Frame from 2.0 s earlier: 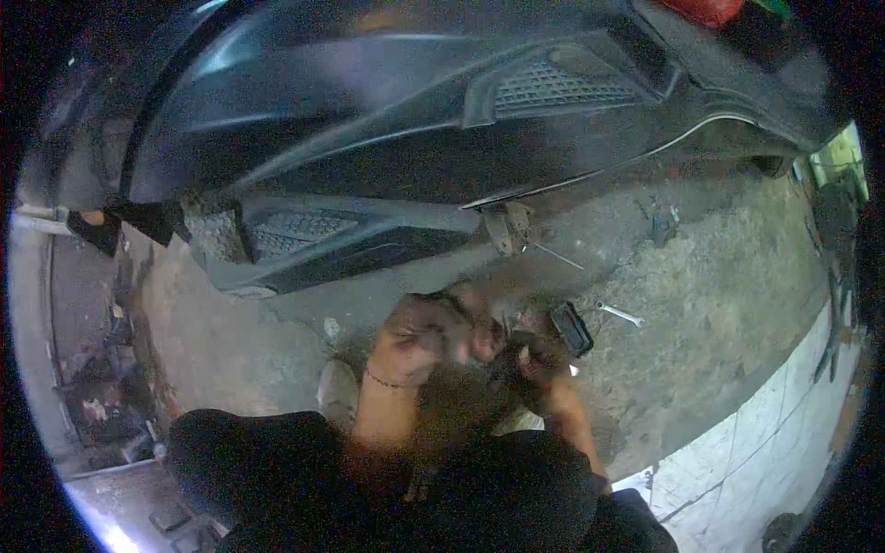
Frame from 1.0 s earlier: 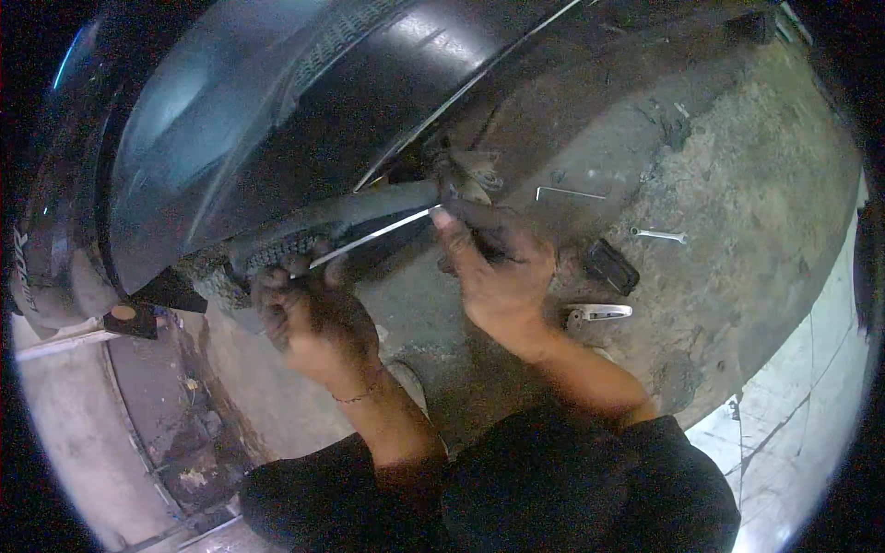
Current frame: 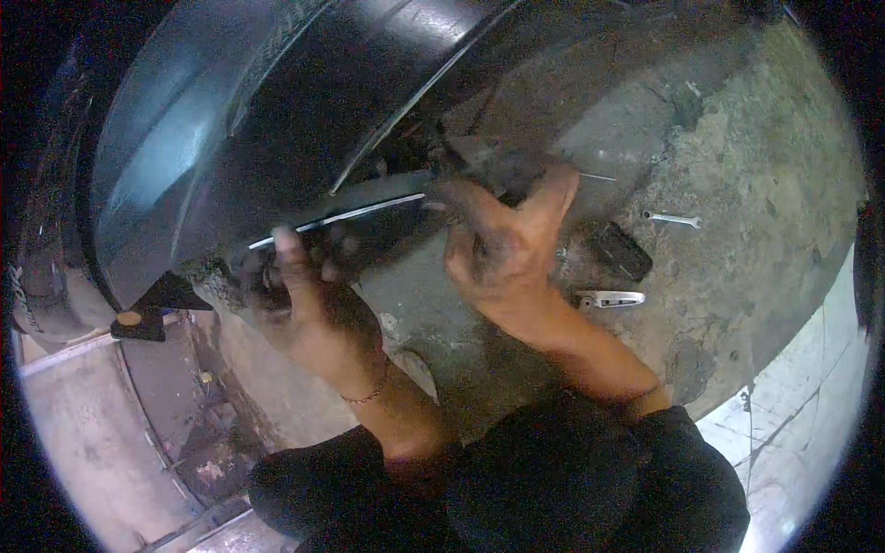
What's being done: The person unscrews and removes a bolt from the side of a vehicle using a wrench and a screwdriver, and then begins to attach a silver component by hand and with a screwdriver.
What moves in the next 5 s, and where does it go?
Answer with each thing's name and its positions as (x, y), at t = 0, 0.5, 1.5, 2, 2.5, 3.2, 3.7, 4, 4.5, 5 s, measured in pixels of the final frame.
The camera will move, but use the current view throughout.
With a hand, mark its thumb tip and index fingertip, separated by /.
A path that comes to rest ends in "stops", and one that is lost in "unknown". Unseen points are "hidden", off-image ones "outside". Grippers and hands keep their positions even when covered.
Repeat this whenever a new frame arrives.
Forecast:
long silver L-shaped hex key: (340, 217) (344, 229) (502, 241) (512, 236) (505, 232) (517, 260) (541, 252) (524, 254) (513, 287) (523, 288)
silver combination wrench: (672, 218) (672, 218) (672, 218) (672, 218) (672, 218) (672, 218) (672, 218) (672, 218) (672, 218) (650, 258)
left hand: (279, 243)/(268, 236) (281, 246)/(260, 235) (466, 196)/(468, 194) (481, 199)/(469, 197) (464, 194)/(476, 189) (478, 202)/(512, 196) (477, 195)/(516, 193) (463, 187)/(493, 173) (434, 192)/(463, 174) (443, 195)/(466, 183)
right hand: (468, 226)/(445, 186) (471, 210)/(457, 175) (568, 325)/(564, 304) (580, 314)/(577, 289) (590, 346)/(585, 320) (569, 359)/(577, 332) (591, 321)/(608, 313) (579, 317)/(595, 303) (630, 259)/(647, 215) (677, 220)/(676, 204)

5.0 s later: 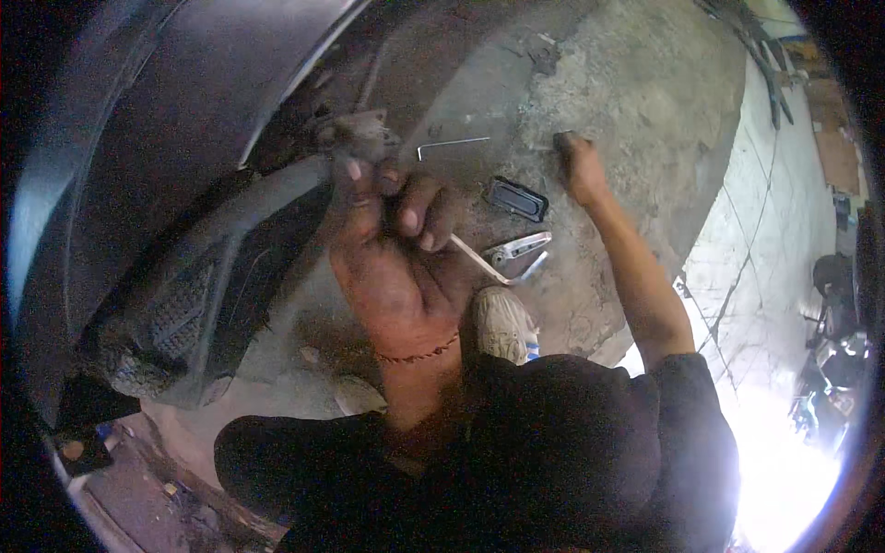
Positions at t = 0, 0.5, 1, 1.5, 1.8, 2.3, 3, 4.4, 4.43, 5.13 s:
long silver L-shaped hex key: (458, 242) (461, 250) (463, 250) (464, 247) (469, 245) (461, 239) (450, 205) (441, 200) (438, 203) (448, 200)
silver combination wrench: (550, 194) (551, 261) (540, 258) (536, 265) (542, 268) (542, 261) (497, 278) (454, 317) (450, 321) (466, 318)
left hand: (348, 174)/(368, 155) (363, 174)/(372, 163) (350, 171)/(368, 165) (348, 173)/(365, 155) (353, 167)/(370, 149) (344, 175)/(361, 147) (419, 213)/(410, 185) (426, 355)/(421, 318) (424, 364)/(417, 328) (417, 330)/(406, 335)
right hand: (560, 156)/(554, 142) (566, 281)/(559, 224) (554, 262)/(538, 245) (556, 272)/(530, 255) (536, 279)/(505, 264) (525, 284)/(529, 240) (538, 268)/(546, 229) (529, 276)/(531, 261) (527, 278)/(530, 263) (536, 261)/(546, 242)

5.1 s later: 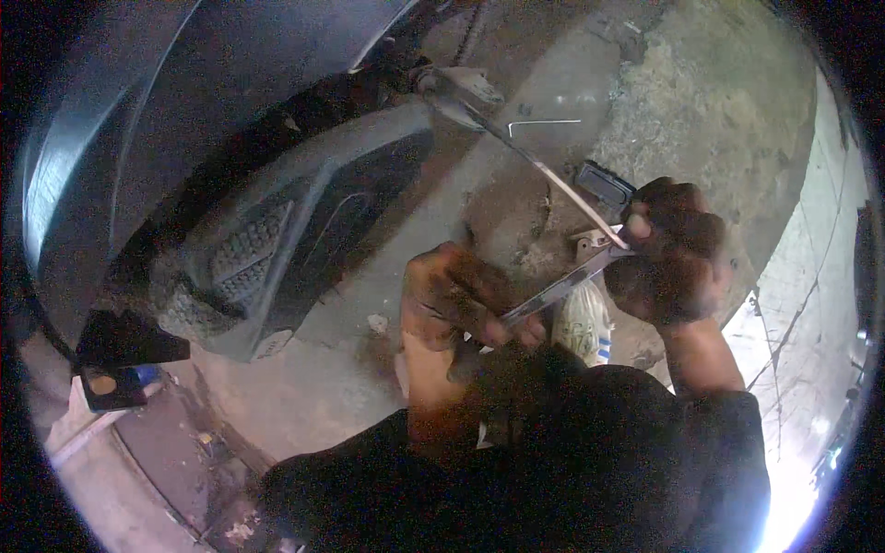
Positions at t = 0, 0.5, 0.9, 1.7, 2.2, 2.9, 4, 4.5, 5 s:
long silver L-shaped hex key: (542, 169) (543, 173) (535, 182) (482, 164) (503, 174) (526, 186) (640, 208) (558, 165) (538, 171)
silver combination wrench: (550, 294) (604, 281) (592, 269) (601, 257) (610, 245) hidden hidden (629, 219) (588, 252)
left hand: (499, 300)/(486, 305) (539, 397)/(550, 391) (529, 387)/(502, 361) (750, 242)/(729, 240) (641, 163)/(631, 80) (590, 288)/(574, 242) (618, 254)/(595, 218) (579, 270)/(569, 226) (569, 265)/(573, 246)
right hand: (627, 243)/(639, 222) (631, 237)/(643, 217) (595, 241)/(609, 223) (728, 305)/(773, 175) (669, 225)/(697, 131) (642, 288)/(617, 235) (608, 242)/(565, 221) (631, 237)/(589, 241) (631, 237)/(635, 177)

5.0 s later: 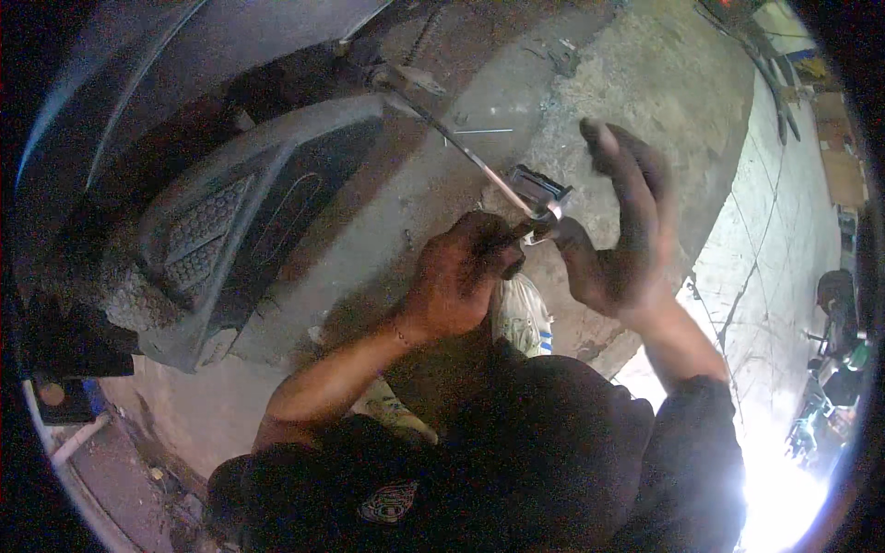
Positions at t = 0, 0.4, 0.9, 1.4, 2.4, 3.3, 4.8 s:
long silver L-shaped hex key: (476, 162) (472, 158) (472, 147) (472, 136) (472, 141) hidden (445, 121)
silver combination wrench: (526, 235) (501, 237) (483, 267) (499, 251) (625, 120) hidden hidden
black rubber footpeg pad: (538, 187) (538, 187) (538, 187) (538, 187) hidden hidden (535, 140)
left hand: (507, 248)/(510, 231) (495, 265)/(495, 250) (446, 301)/(439, 310) (424, 327)/(469, 273) (524, 221)/(523, 194) (507, 153)/(554, 168) (437, 137)/(423, 127)
right hand: (567, 202)/(567, 150) (565, 238)/(537, 225) (522, 230)/(528, 213) (541, 227)/(536, 197) (565, 132)/(520, 155) (520, 343)/(476, 312) (548, 150)/(560, 136)

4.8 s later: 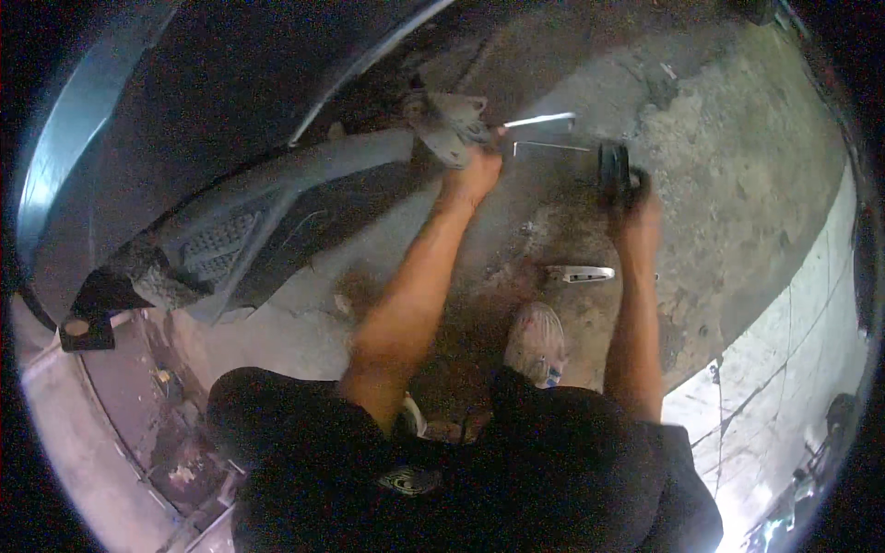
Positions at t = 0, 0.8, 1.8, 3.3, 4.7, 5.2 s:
long silver L-shaped hex key: (523, 123) (520, 214) (528, 220) (511, 272) (525, 267) (521, 259)
silver combination wrench: hidden (623, 259) hidden (721, 265) (666, 279) (612, 290)
black rubber footpeg pad: (614, 173) (606, 215) stops
left hand: (511, 139)/(498, 124) (464, 171)/(469, 164) (527, 214)/(560, 207) (467, 222)/(489, 196) (478, 224)/(493, 199) (473, 210)/(499, 194)
right hand: (625, 187)/(641, 175) (594, 293)/(601, 278) (586, 332)/(569, 329) (708, 274)/(750, 219) (695, 299)/(710, 201) (611, 300)/(619, 284)

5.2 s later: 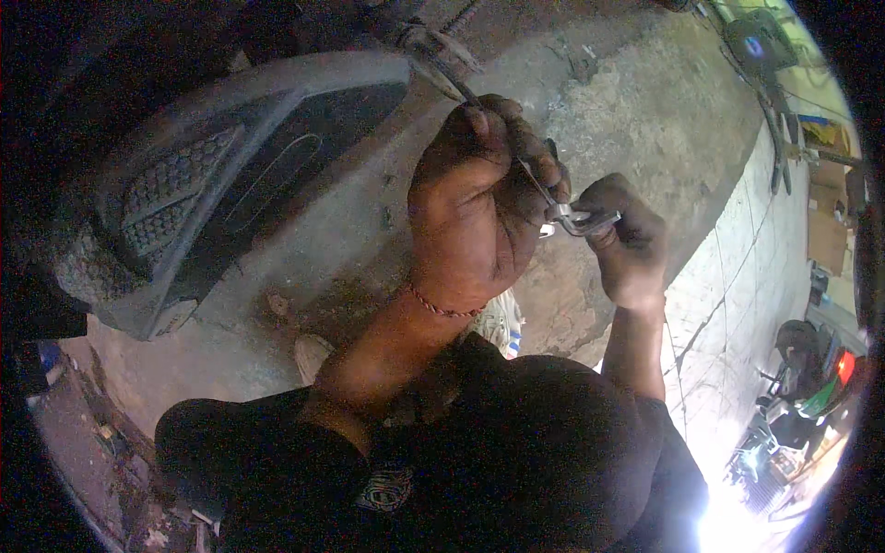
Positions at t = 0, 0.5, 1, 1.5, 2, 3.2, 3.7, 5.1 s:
long silver L-shaped hex key: (526, 166) (526, 167) (521, 168) (506, 155) (518, 148) (510, 141) hidden (540, 150)
silver combination wrench: (578, 216) (597, 224) (589, 232) (579, 235) (575, 238) (481, 264) hidden (638, 219)
left hand: (480, 124)/(499, 112) (474, 114)/(506, 109) (471, 114)/(503, 114) (477, 178)/(458, 175) (508, 280)/(503, 233) (449, 338)/(471, 267) (586, 322)/(605, 254) (489, 159)/(502, 170)
right hand: (581, 222)/(583, 210) (607, 229)/(590, 195) (567, 249)/(533, 225) (534, 257)/(526, 267) (563, 251)/(530, 239) (571, 219)/(580, 192) (547, 227)/(549, 211) (701, 164)/(733, 116)

